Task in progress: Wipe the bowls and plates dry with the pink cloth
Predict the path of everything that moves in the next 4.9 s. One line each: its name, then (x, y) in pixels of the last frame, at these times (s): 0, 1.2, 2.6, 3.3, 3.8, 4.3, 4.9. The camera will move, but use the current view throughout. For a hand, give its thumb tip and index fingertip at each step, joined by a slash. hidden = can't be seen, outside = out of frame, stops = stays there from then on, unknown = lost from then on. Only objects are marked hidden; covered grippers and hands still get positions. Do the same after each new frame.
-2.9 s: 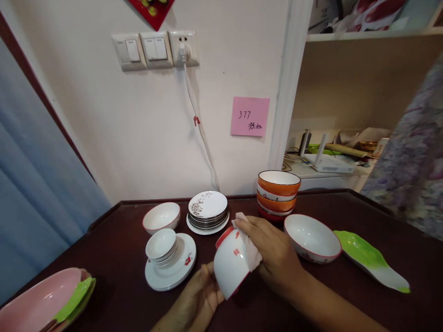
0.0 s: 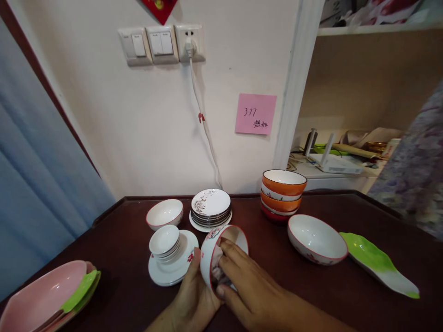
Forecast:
white red-rimmed floral bowl: (221, 256) (223, 257) (225, 257) (224, 261) (225, 261) (220, 254) (215, 240)
pale pink cloth: (220, 267) (225, 275) (229, 273) (232, 274) (228, 274) (262, 303) (278, 276)
right hand: (222, 288)/(214, 265) (225, 281)/(215, 260) (224, 279)/(221, 278) (231, 272)/(226, 270) (229, 272)/(221, 267) (248, 275)/(255, 288) (227, 277)/(224, 275)

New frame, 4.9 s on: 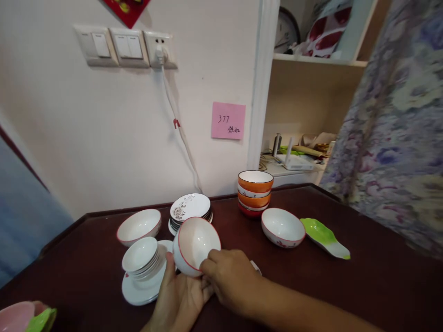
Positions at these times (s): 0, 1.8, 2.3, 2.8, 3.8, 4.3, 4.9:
white red-rimmed floral bowl: (197, 246) hidden (287, 225) stops
white red-rimmed floral bowl: (139, 227) (139, 227) (139, 227) (139, 227) (145, 207) (197, 260) (203, 270)
pale pink cloth: (255, 267) (255, 267) (255, 267) (255, 267) (255, 267) (255, 267) (203, 271)
left hand: (179, 253)/(207, 246) (204, 266)/(220, 258) (204, 268)/(218, 261) (205, 274)/(213, 269) (199, 266)/(215, 264) (176, 256)/(203, 250) (187, 255)/(210, 245)

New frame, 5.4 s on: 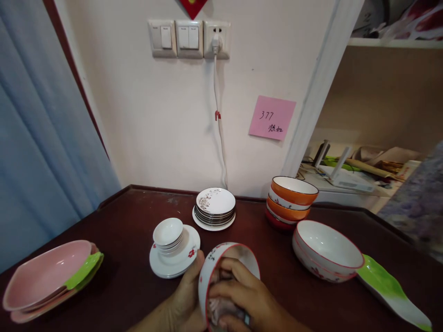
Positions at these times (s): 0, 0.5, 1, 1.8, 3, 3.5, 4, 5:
white red-rimmed floral bowl: (227, 279) (227, 281) (226, 274) (228, 254) (229, 251) (228, 253) (228, 255) (226, 252)
pale pink cloth: (223, 309) (232, 309) (229, 300) (249, 279) (239, 285) (239, 287) (244, 289) (239, 285)
left hand: (207, 249)/(224, 277) (210, 251)/(232, 275) (209, 247)/(229, 264) (222, 281)/(230, 247) (206, 245)/(236, 252) (210, 252)/(233, 253) (224, 288)/(232, 252) (205, 244)/(233, 250)
right hand: (219, 317)/(204, 298) (222, 321)/(212, 310) (227, 302)/(215, 298) (232, 292)/(226, 276) (236, 295)/(220, 285) (230, 299)/(217, 285) (227, 297)/(221, 284) (237, 294)/(217, 282)

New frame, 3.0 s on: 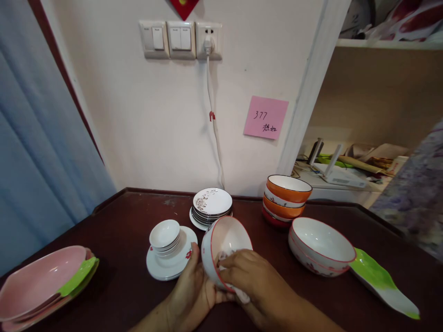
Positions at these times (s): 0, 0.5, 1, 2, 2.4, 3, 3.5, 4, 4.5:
pale pink cloth: (235, 284) (236, 286) (240, 288) (235, 284) (240, 282) (238, 285) (241, 280) (238, 283) (244, 277)
left hand: (203, 246)/(233, 252) (207, 253)/(229, 252) (221, 287)/(229, 252) (202, 245)/(230, 250) (213, 260)/(226, 251) (212, 257)/(230, 252) (214, 262)/(221, 239) (207, 249)/(232, 250) (217, 274)/(223, 245)
right hand: (232, 294)/(217, 285) (227, 298)/(215, 285) (224, 297)/(218, 284) (234, 294)/(214, 283) (230, 292)/(218, 265) (238, 297)/(227, 291) (230, 300)/(225, 285) (236, 294)/(226, 287) (230, 298)/(227, 285)

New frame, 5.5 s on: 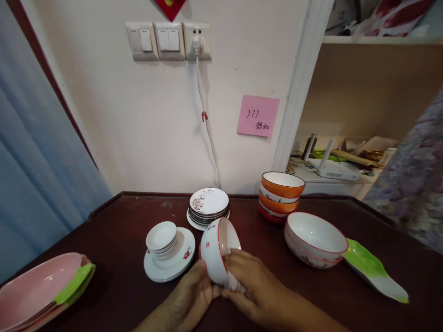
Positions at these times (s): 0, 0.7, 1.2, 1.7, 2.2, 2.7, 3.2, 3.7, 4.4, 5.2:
white red-rimmed floral bowl: (219, 251) (222, 251) (221, 251) (222, 250) (226, 241) (220, 247) (222, 249) (225, 242) (224, 253) (230, 268)
pale pink cloth: (234, 281) (237, 276) (227, 281) (237, 276) (242, 266) (231, 274) (236, 274) (240, 267) (233, 249) (244, 244)
left hand: (205, 258)/(224, 249) (214, 271)/(218, 238) (199, 246)/(228, 250) (216, 272)/(221, 242) (215, 270)/(228, 246) (201, 247)/(227, 248) (217, 269)/(222, 243) (212, 262)/(225, 243) (207, 254)/(225, 248) (213, 276)/(231, 251)
right hand: (228, 295)/(218, 283) (225, 287)/(224, 283) (233, 295)/(214, 281) (224, 294)/(222, 284) (229, 281)/(227, 277) (233, 287)/(216, 273) (225, 292)/(222, 282) (227, 281)/(223, 271) (243, 254)/(230, 247) unknown

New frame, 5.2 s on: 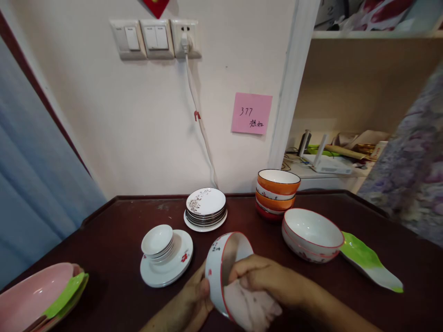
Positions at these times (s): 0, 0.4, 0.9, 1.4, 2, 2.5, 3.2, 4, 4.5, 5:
white red-rimmed floral bowl: (227, 270) (222, 256) (234, 257) (229, 263) (223, 257) (225, 260) (224, 255) (220, 255) (224, 258) (217, 254)
pale pink cloth: (241, 244) (246, 241) (252, 231) (243, 238) (248, 244) (242, 246) (254, 243) (244, 244) (237, 251) (240, 265)
left hand: (210, 279)/(229, 252) (207, 282)/(210, 237) (224, 296)/(223, 238) (227, 280)/(232, 250) (224, 281)/(226, 249) (227, 276)/(228, 264) (221, 266)/(220, 249) (221, 270)/(221, 248) (228, 272)/(225, 252) (222, 270)/(223, 251)

